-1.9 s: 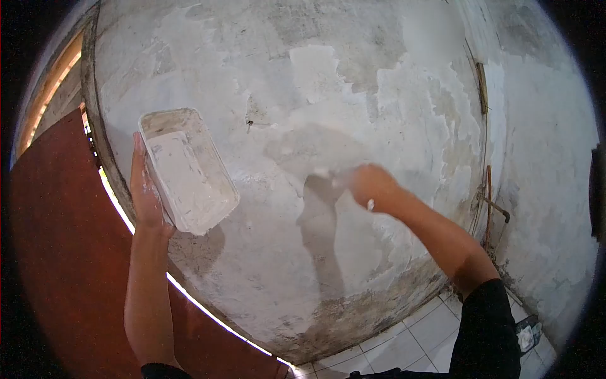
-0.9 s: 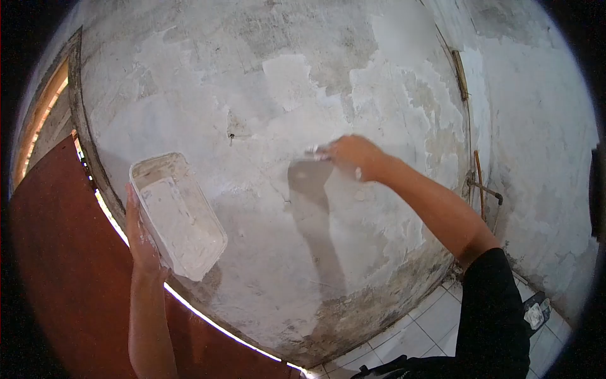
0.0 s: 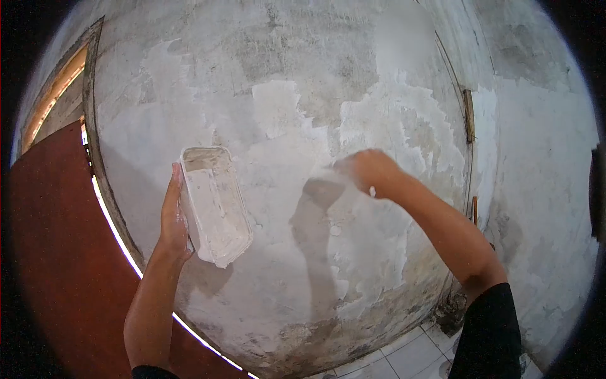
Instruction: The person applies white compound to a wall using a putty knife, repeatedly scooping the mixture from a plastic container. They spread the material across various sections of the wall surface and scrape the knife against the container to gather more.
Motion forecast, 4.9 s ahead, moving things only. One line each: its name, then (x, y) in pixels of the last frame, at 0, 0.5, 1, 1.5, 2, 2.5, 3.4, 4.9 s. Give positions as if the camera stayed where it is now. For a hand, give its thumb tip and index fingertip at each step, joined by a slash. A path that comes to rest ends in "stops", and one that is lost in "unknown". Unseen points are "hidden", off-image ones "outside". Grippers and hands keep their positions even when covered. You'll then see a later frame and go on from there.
white plastic container of compound: (215, 206) (238, 204) (255, 222) (245, 302) (307, 319) (326, 317) (317, 314) (161, 245)
red putty knife coated in white compound: (331, 173) (327, 168) (363, 135) (312, 235) (336, 316) (385, 305) (338, 326) (232, 173)
left hand: (171, 167)/(209, 163) (202, 176)/(227, 169) (215, 190)/(244, 184) (205, 300)/(222, 283) (275, 313)/(290, 299) (293, 312)/(306, 292) (292, 319)/(296, 294) (137, 247)/(124, 221)
right hand: (354, 174)/(335, 169) (330, 189)/(326, 172) (375, 137)/(373, 132) (324, 230)/(322, 230) (339, 308)/(334, 307) (398, 304)/(397, 298) (347, 328)/(347, 322) (249, 178)/(240, 170)

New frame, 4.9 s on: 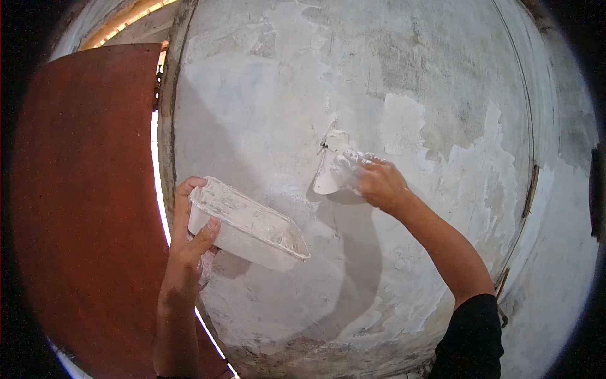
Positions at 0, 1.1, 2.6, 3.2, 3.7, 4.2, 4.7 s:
white plastic container of compound: (248, 226) (257, 220) (228, 230) (222, 236) (208, 236) (220, 238) (214, 241)
red putty knife coated in white compound: (336, 171) (335, 130) (353, 127) (344, 161) (339, 191) (342, 137) (356, 153)
left hand: (218, 219)/(202, 178) (237, 216)/(224, 182) (200, 223)/(191, 189) (193, 227)/(186, 197) (177, 229)/(169, 196) (192, 232)/(183, 198) (182, 237)/(181, 201)
right hand: (352, 184)/(345, 172) (363, 141)/(356, 139) (375, 146)/(367, 135) (367, 181)/(355, 166) (347, 209)/(347, 202) (357, 161)/(351, 155) (369, 170)/(363, 155)

